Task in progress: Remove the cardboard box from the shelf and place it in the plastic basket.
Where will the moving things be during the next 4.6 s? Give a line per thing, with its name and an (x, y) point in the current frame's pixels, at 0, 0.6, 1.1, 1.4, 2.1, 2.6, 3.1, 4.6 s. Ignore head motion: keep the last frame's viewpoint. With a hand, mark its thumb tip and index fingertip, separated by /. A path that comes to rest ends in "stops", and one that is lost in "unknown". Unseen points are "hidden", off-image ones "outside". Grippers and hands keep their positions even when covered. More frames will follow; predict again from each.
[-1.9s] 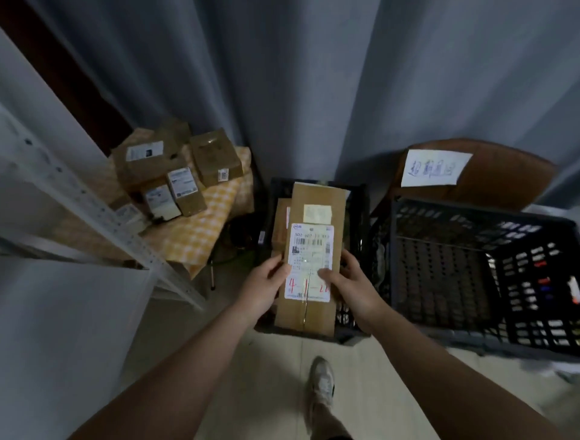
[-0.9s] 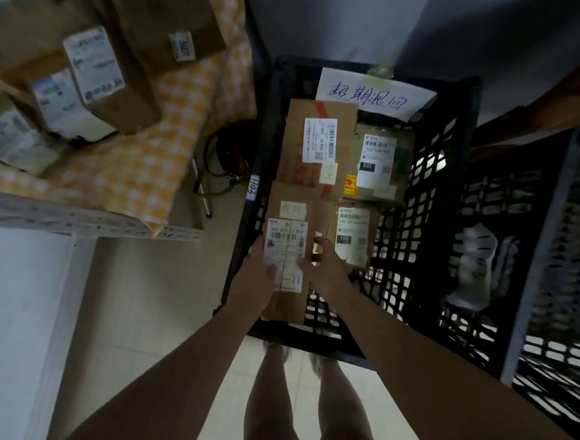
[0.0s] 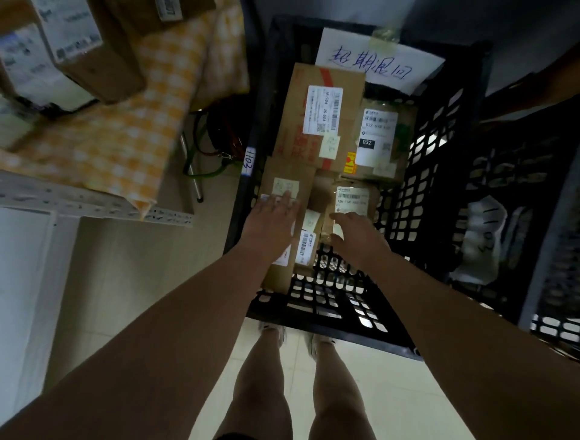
left hand: (294, 230)/(297, 192) (198, 99)/outside unknown
right hand: (332, 231)/(332, 212) (346, 71)/(341, 7) unknown

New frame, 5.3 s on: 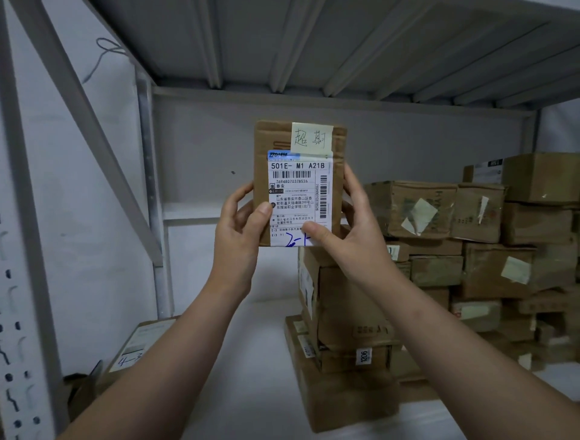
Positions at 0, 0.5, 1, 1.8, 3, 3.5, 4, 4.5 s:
small cardboard box with blue-and-white 501E label: (299, 184) (431, 248) outside outside outside outside outside outside
left hand: (269, 201)/(258, 182) (389, 271)/(371, 243) outside outside outside outside outside outside
right hand: (305, 224)/(338, 163) (447, 302)/(466, 235) outside outside outside outside outside outside

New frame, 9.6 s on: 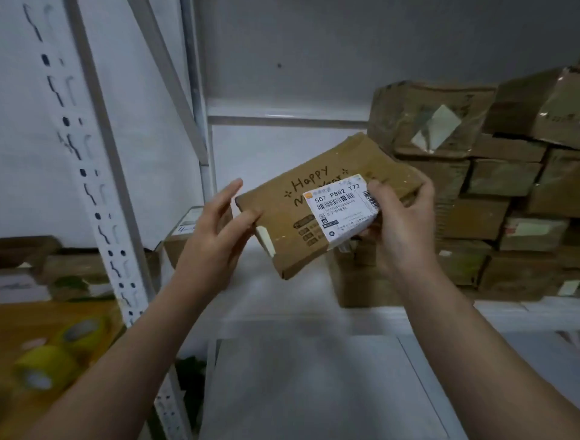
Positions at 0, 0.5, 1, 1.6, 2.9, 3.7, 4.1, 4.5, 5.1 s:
flat cardboard box printed 'Happy': (326, 203) (280, 276) (276, 289) (251, 290) (278, 230) stops
taped cardboard box with blue cartoon print and 220 label: (433, 120) (433, 120) (433, 120) (433, 120) (433, 120) (417, 128) (416, 76) (372, 105) (297, 205)
left hand: (258, 226)/(260, 189) (235, 277)/(227, 249) (253, 325)/(247, 264) (234, 304)/(239, 279) (297, 265)/(294, 244) (420, 97)/(390, 65) (382, 85)/(381, 97) (347, 136)/(325, 115) (261, 238)/(247, 211)
right hand: (370, 183)/(396, 165) (336, 276)/(356, 282) (342, 278)/(342, 273) (311, 261)/(313, 262) (329, 263)/(327, 256) (477, 89)/(514, 60) (506, 76)/(514, 60) (463, 131)/(476, 103) (326, 231)/(337, 208)

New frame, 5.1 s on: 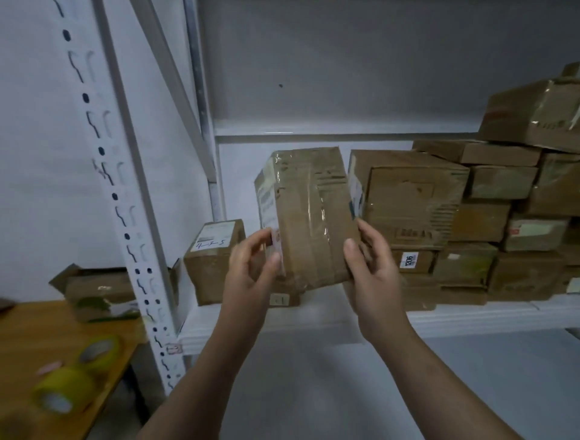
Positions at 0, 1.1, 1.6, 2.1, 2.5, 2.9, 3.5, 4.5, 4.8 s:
taped cardboard box with blue cartoon print and 220 label: (308, 218) (297, 276) (415, 355) outside outside outside outside outside outside
left hand: (283, 250)/(268, 225) (268, 282)/(258, 261) (407, 375)/(386, 337) outside outside outside outside outside outside
right hand: (344, 240)/(352, 219) (313, 295)/(325, 266) (466, 395)/(462, 354) outside outside outside outside outside outside

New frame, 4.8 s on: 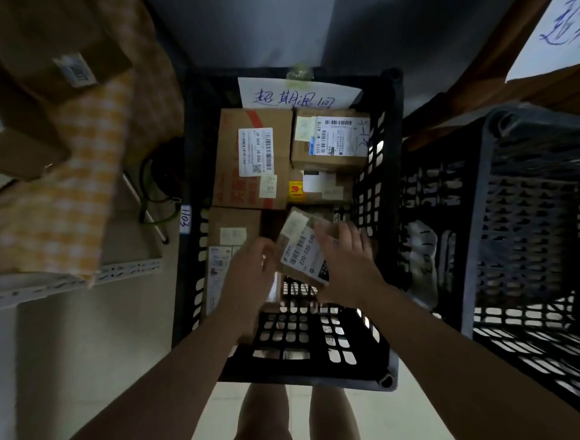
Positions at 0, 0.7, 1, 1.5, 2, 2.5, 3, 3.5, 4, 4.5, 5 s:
taped cardboard box with blue cartoon print and 220 label: (313, 249) (322, 239) (323, 241) (318, 242) (318, 242) hidden hidden hidden hidden hidden hidden
left hand: (271, 252)/(278, 244) (265, 229)/(273, 197) (266, 230)/(270, 199) (226, 248)/(208, 189) unknown
right hand: (311, 292)/(318, 215) (323, 263)/(310, 207) (327, 266)/(315, 224) (311, 242)/(316, 182) unknown

